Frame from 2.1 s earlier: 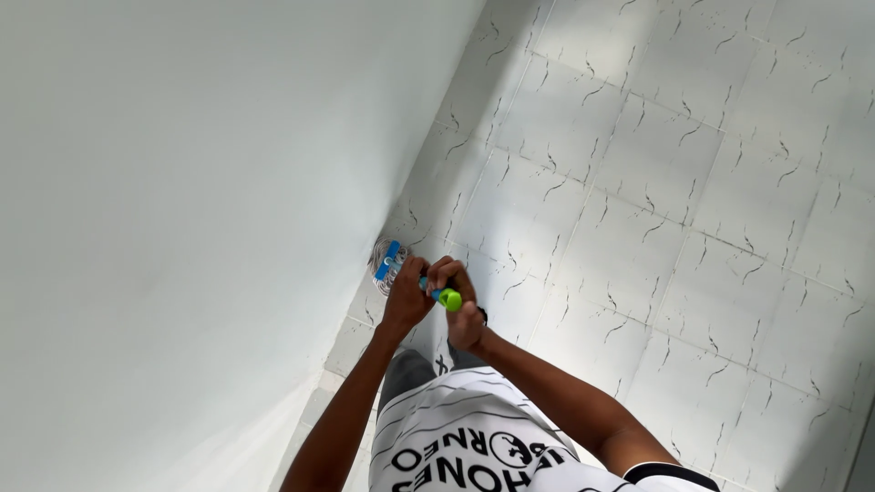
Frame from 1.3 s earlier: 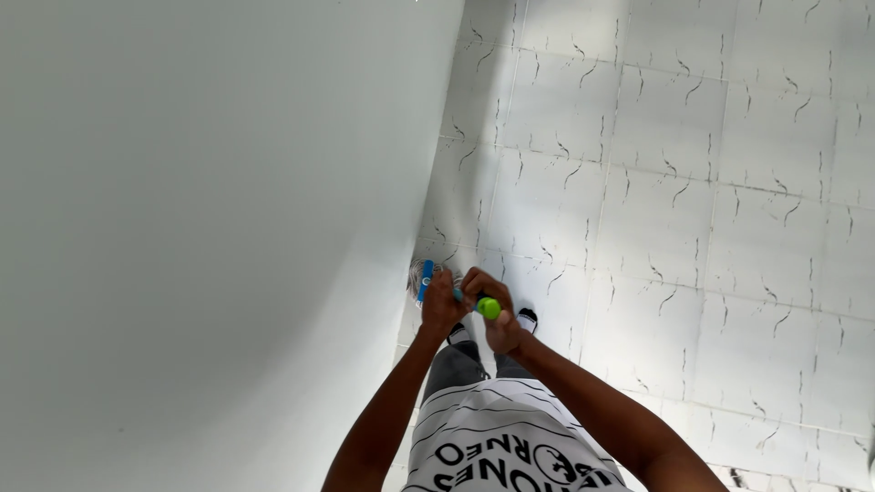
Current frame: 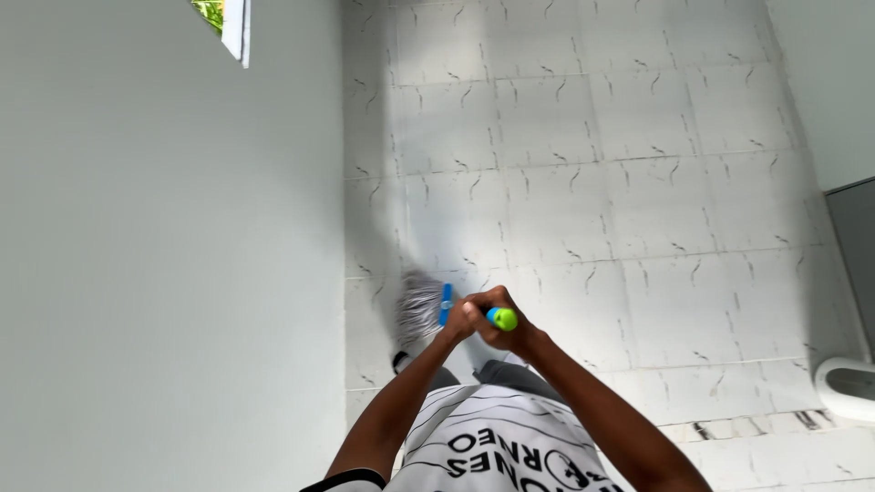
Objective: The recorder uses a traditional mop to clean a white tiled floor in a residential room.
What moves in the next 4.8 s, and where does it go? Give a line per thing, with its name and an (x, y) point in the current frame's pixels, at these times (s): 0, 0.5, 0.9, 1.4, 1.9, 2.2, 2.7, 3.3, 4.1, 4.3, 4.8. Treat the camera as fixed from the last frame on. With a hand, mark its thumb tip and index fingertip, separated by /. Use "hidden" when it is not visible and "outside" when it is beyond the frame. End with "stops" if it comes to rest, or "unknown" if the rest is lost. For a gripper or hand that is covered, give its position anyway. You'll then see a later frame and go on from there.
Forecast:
string mop with blue handle and green tip: (465, 312) (534, 303) (492, 309) (431, 313) (438, 316) (494, 307) (610, 297) (581, 291) (490, 296) (497, 295) (580, 285)
left hand: (483, 304)/(486, 297) (545, 315)/(538, 296) (485, 322)/(484, 309) (436, 313)/(426, 305) (442, 320)/(439, 313) (497, 308)/(490, 305) (614, 312)/(612, 287) (564, 311)/(570, 299) (496, 308)/(488, 291) (503, 299)/(498, 297) (584, 286)/(576, 266)
right hand: (466, 308)/(474, 320) (519, 335)/(526, 324) (483, 334)/(487, 330) (434, 323)/(448, 327) (444, 332)/(458, 343) (514, 318)/(526, 331) (665, 324)/(648, 305) (611, 327)/(572, 313) (493, 312)/(512, 315) (503, 316)/(502, 320) (607, 288)/(623, 295)

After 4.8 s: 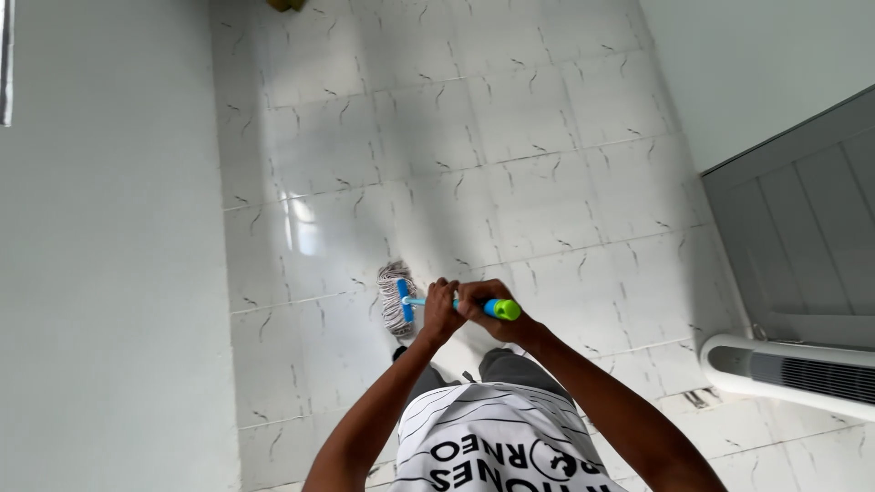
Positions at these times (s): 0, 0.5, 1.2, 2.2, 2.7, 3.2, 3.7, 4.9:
string mop with blue handle and green tip: (451, 303) (540, 281) (507, 279) (491, 288) (628, 270) (643, 265) (566, 278) (745, 279)
left hand: (469, 301)/(458, 282) (552, 287)/(552, 279) (509, 297)/(510, 280) (495, 297)/(490, 290) (623, 286)/(616, 287) (627, 281)/(623, 266) (554, 293)/(549, 282) (722, 285)/(723, 272)
right hand: (459, 309)/(474, 314) (541, 290)/(540, 298) (489, 294)/(486, 302) (503, 300)/(512, 307) (620, 303)/(639, 306) (637, 308)/(658, 298) (588, 307)/(616, 307) (744, 317)/(771, 326)

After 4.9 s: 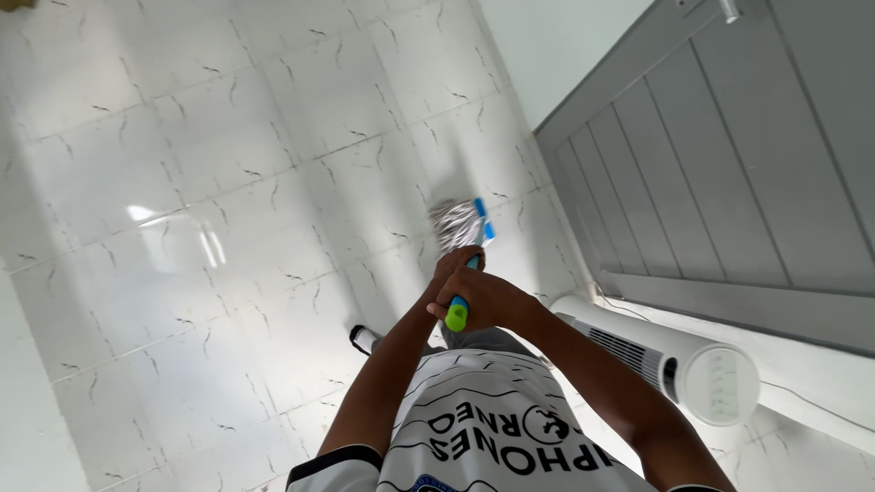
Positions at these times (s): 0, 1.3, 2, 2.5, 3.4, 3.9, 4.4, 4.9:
string mop with blue handle and green tip: (472, 265) (343, 286) (455, 248) (512, 241) (515, 224) (485, 190) (507, 212) (545, 277)
left hand: (478, 268)/(480, 254) (356, 285)/(350, 284) (460, 259)/(458, 247) (490, 244)/(501, 221) (535, 253)/(515, 260) (489, 212)/(479, 232) (507, 213)/(497, 229) (554, 271)/(543, 274)
right hand: (433, 314)/(462, 318) (341, 298)/(368, 299) (414, 299)/(430, 297) (492, 249)/(503, 240) (494, 220)/(500, 224) (463, 196)/(476, 202) (492, 211)/(496, 221) (528, 283)/(532, 281)

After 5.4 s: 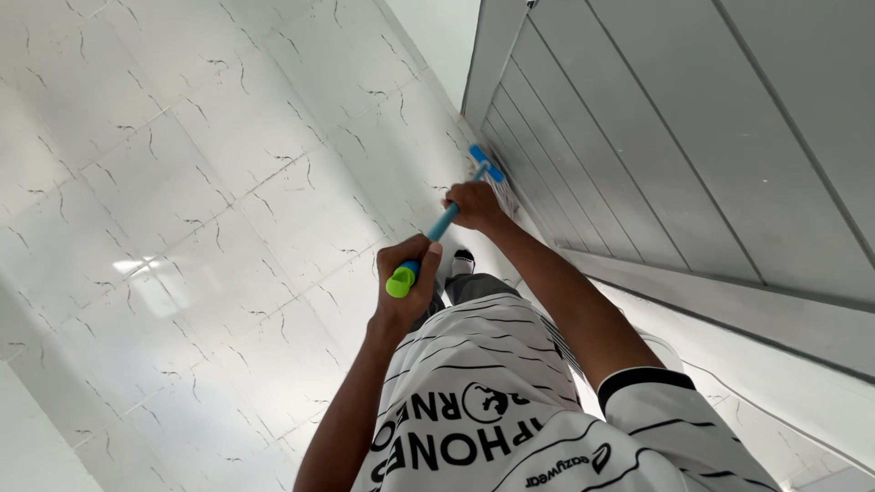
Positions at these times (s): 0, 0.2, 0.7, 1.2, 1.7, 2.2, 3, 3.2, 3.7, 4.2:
string mop with blue handle and green tip: (450, 216) (437, 214) (450, 265) (465, 269) (521, 280) (569, 280) (588, 271) (562, 277) (484, 298) (396, 335)
left hand: (437, 245)/(430, 270) (430, 252)/(426, 270) (421, 293)/(407, 286) (452, 308)/(441, 329) (552, 346)/(533, 359) (590, 299)/(578, 307) (584, 272)/(582, 263) (558, 275)/(554, 274) (476, 285)/(465, 275) (422, 332)/(412, 328)
right hand: (443, 205)/(455, 208) (431, 203)/(442, 207) (449, 261)/(456, 263) (461, 251)/(472, 255) (499, 282)/(505, 264) (610, 366)/(590, 330) (588, 334)/(605, 330) (552, 344)/(565, 341) (446, 365)/(453, 355) (386, 372)/(406, 372)

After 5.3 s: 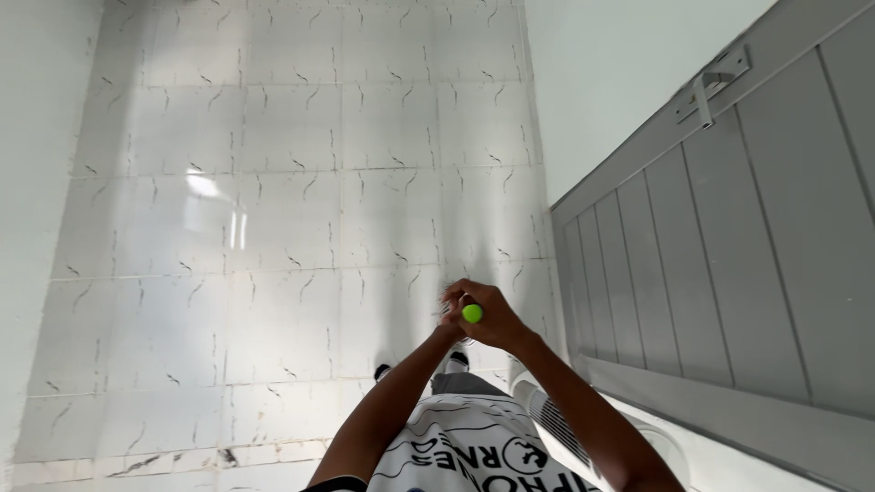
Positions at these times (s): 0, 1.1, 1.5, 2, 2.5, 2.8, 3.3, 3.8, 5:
string mop with blue handle and green tip: (469, 307) (362, 296) (319, 290) (379, 284) (435, 275) (439, 270) (364, 264) (264, 260) (357, 235)
left hand: (486, 313)/(488, 294) (385, 318)/(385, 309) (346, 309)/(348, 298) (404, 295)/(410, 285) (472, 292)/(469, 281) (466, 288)/(467, 276) (379, 262)/(379, 260) (296, 289)/(311, 273) (386, 241)/(397, 245)
right hand: (448, 315)/(451, 302) (300, 326)/(314, 313) (287, 303)/(305, 309) (371, 271)/(387, 287) (396, 270)/(415, 267) (399, 260)/(419, 268) (285, 262)/(297, 259) (208, 262)/(212, 265) (292, 233)/(312, 242)

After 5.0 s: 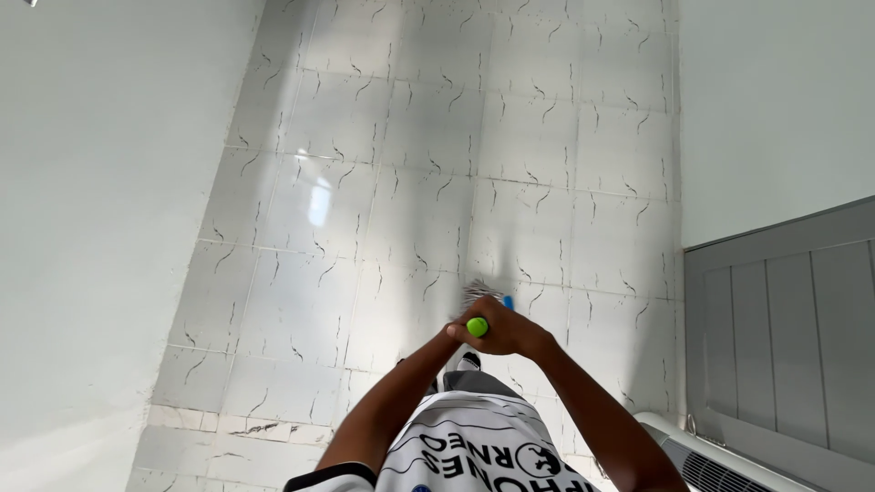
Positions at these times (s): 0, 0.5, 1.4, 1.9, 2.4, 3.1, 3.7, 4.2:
string mop with blue handle and green tip: (487, 314) (481, 311) (313, 306) (354, 299) (428, 324) (414, 316) (287, 313) (241, 313)
left hand: (500, 311)/(506, 312) (480, 306)/(495, 304) (341, 307)/(331, 311) (388, 321)/(391, 312) (431, 319)/(431, 327) (434, 316)/(439, 309) (310, 327)/(314, 311) (279, 312)/(271, 315)
right hand: (449, 331)/(463, 340) (441, 328)/(442, 325) (304, 325)/(321, 333) (315, 314)/(325, 325) (371, 341)/(400, 343) (351, 344)/(352, 343) (238, 343)/(267, 341) (211, 337)/(232, 348)

